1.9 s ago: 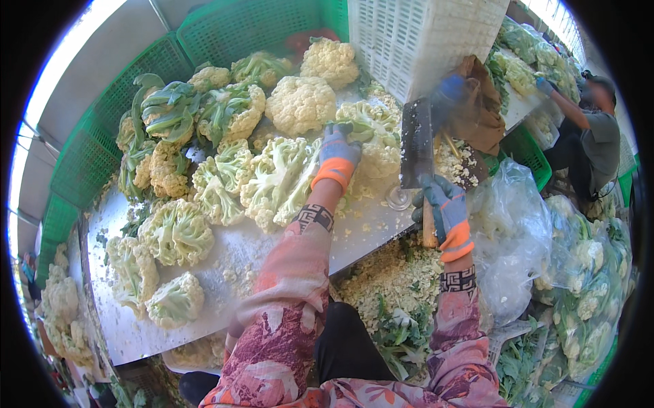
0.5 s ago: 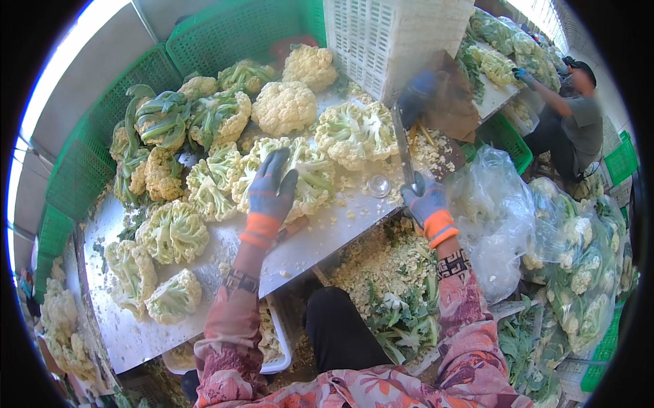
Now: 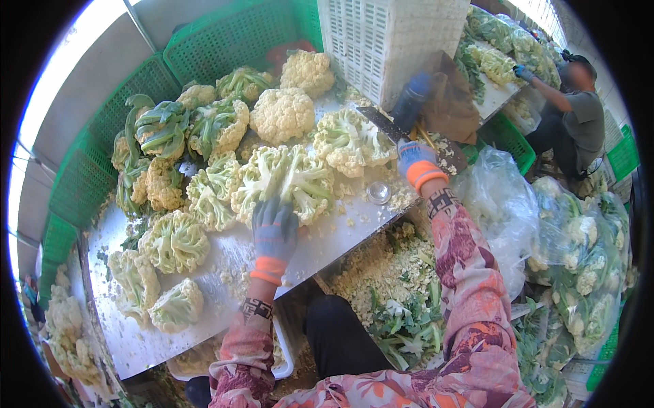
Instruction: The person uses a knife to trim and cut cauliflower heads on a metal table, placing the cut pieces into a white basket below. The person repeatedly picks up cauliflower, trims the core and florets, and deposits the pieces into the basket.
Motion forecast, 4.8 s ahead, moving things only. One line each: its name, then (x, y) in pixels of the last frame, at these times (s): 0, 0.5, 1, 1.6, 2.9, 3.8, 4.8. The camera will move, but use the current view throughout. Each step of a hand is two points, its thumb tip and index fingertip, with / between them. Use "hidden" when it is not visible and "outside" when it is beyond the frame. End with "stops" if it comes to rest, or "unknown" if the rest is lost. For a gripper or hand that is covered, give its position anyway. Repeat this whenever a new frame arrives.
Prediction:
cleaver with wooden handle: (388, 129) (436, 188) (410, 174) (414, 182) stops
small curved knife: (283, 244) (283, 244) (283, 244) (290, 241) (276, 331) (271, 330) (203, 310)
white plastic basket of florets: (240, 349) (240, 349) (240, 349) (224, 363) (234, 344) (240, 350) (233, 356)
left hand: (293, 219)/(288, 204) (290, 224)/(283, 205) (241, 299)/(227, 285) (235, 350)/(219, 344) (249, 359)/(251, 356) (166, 297)/(165, 287) (168, 314)/(160, 303)
right hand: (403, 156)/(403, 149) (436, 224)/(446, 204) (416, 189)/(422, 175) (304, 234)/(301, 223) (288, 346)/(287, 340) (274, 347)/(273, 339) (209, 323)/(211, 311)

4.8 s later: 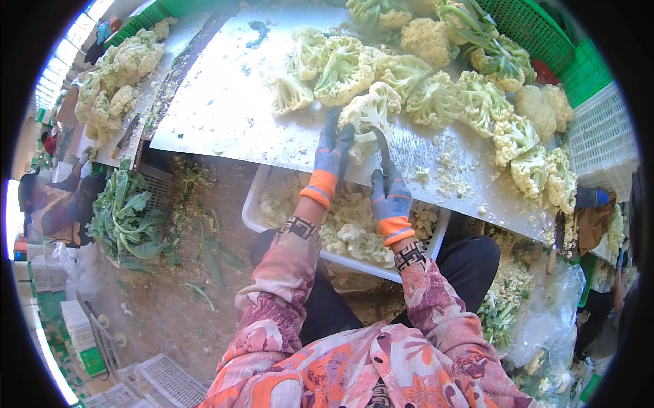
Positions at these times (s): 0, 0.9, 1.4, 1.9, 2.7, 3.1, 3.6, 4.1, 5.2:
small curved knife: (384, 158) (413, 158) (391, 149) (421, 154) hidden hidden hidden hidden hidden
cauliflower wedge: (368, 114) (370, 125) (376, 125) (413, 126) (447, 139) (427, 124) (408, 138) stops
small cauliflower floret: hidden hidden hidden hidden hidden hidden (358, 119) (355, 136) (362, 146)
left hand: (349, 126)/(338, 109) (364, 131)/(351, 121) (368, 123)/(362, 110) (400, 143)/(384, 119) (411, 138)/(399, 122) (390, 109)/(381, 98) (350, 131)/(347, 127) (355, 149)/(339, 121) (350, 151)/(341, 138)
right hand: (376, 173)/(384, 166) (403, 179)/(406, 175) (387, 165)/(396, 165) (409, 170)/(416, 173) (401, 168)/(406, 166) (409, 164)/(415, 150) (424, 168)/(427, 161) (427, 178)/(433, 176) (359, 168)/(366, 167)

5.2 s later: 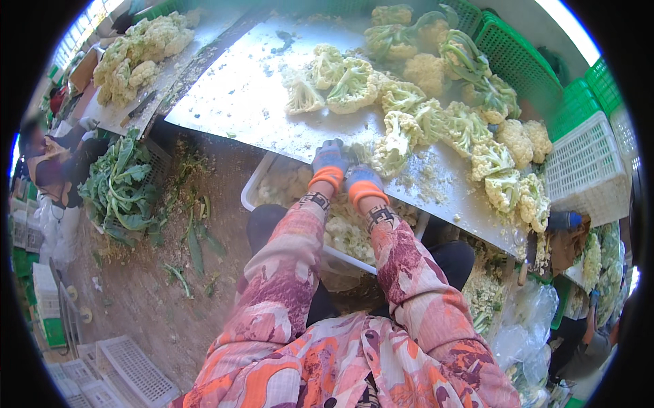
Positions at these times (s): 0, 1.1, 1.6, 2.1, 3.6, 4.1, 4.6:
small curved knife: hidden hidden (388, 178) (385, 180) (398, 209) (393, 223) (389, 235)
cauliflower wedge: (396, 143) (385, 129) (401, 142) (402, 147) (415, 159) stops
cauliflower floret with pale green stem: hidden hidden hidden hidden (388, 176) (388, 176) (397, 205)
left hand: (346, 156)/(339, 144) (350, 137)/(348, 116) (377, 170)/(373, 143) (377, 167)/(376, 144) (364, 154)/(380, 141) (370, 165)/(371, 158) (384, 192)/(383, 176)
right hand: (352, 171)/(357, 172) (393, 234)/(401, 228) (381, 197)/(391, 191) (378, 189)/(387, 185) (389, 224)/(394, 220) (373, 204)/(381, 204) (379, 248)/(381, 247)

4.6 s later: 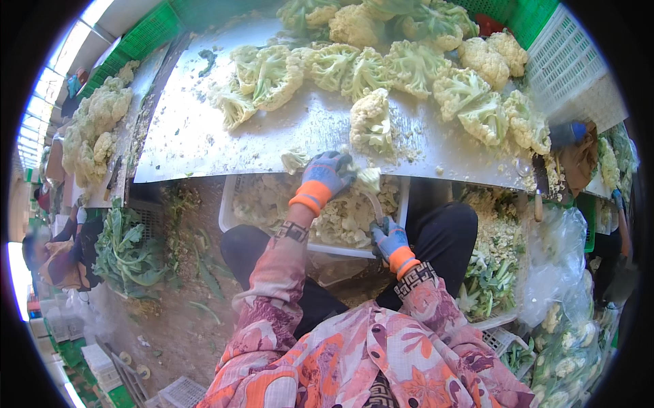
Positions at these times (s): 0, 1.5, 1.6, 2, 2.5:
small curved knife: (377, 210) (376, 149) (375, 146) (372, 150) (389, 184)
left hand: (352, 169)/(346, 153) (355, 129)/(347, 111) (356, 130)/(348, 113) (357, 128)/(349, 113) (341, 146)/(338, 128)
right hand: (370, 227)/(373, 225) (363, 170)/(376, 168) (362, 165)/(375, 164) (365, 166)/(375, 164) (380, 201)/(387, 198)

